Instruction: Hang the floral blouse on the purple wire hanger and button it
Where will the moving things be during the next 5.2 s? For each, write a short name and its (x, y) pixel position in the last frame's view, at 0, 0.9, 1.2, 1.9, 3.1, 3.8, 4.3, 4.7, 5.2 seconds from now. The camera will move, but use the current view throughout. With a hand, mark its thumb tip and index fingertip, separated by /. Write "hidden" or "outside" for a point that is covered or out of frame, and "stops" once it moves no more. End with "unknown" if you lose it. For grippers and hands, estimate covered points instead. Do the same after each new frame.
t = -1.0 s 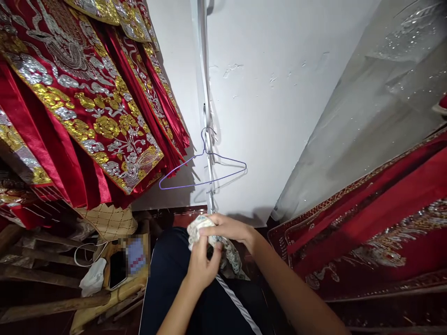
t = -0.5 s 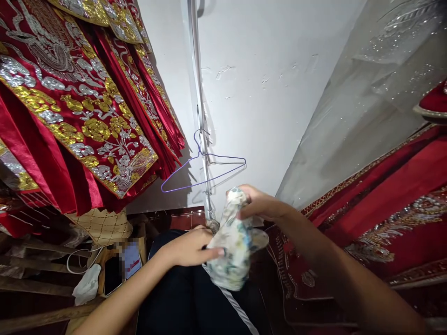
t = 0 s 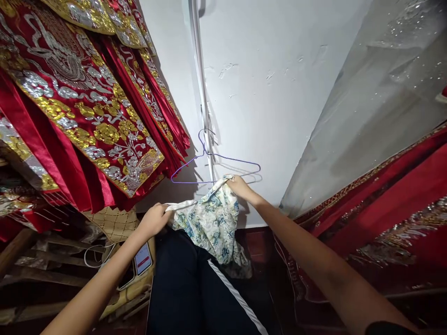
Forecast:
floral blouse: (212, 221) (216, 219) (222, 210) (230, 207) (216, 197) (202, 209) (217, 204) (212, 206) (220, 206)
purple wire hanger: (213, 167) (217, 168) (211, 163) (206, 160) (219, 155) (212, 167) stops
left hand: (172, 211)/(174, 217) (182, 179)/(187, 170) (174, 174)/(180, 170) (178, 174)/(179, 178) (197, 212)/(200, 206) (199, 232)/(197, 226) (223, 244)/(224, 251) (222, 240)/(220, 246) (197, 172)/(199, 173)
right hand: (227, 181)/(226, 184) (237, 198)/(235, 185) (262, 175)/(257, 171) (289, 158)/(253, 162) (248, 180)/(250, 153) (213, 232)/(222, 245) (219, 240)/(216, 251) (222, 163)/(219, 171) (217, 190)/(217, 199)

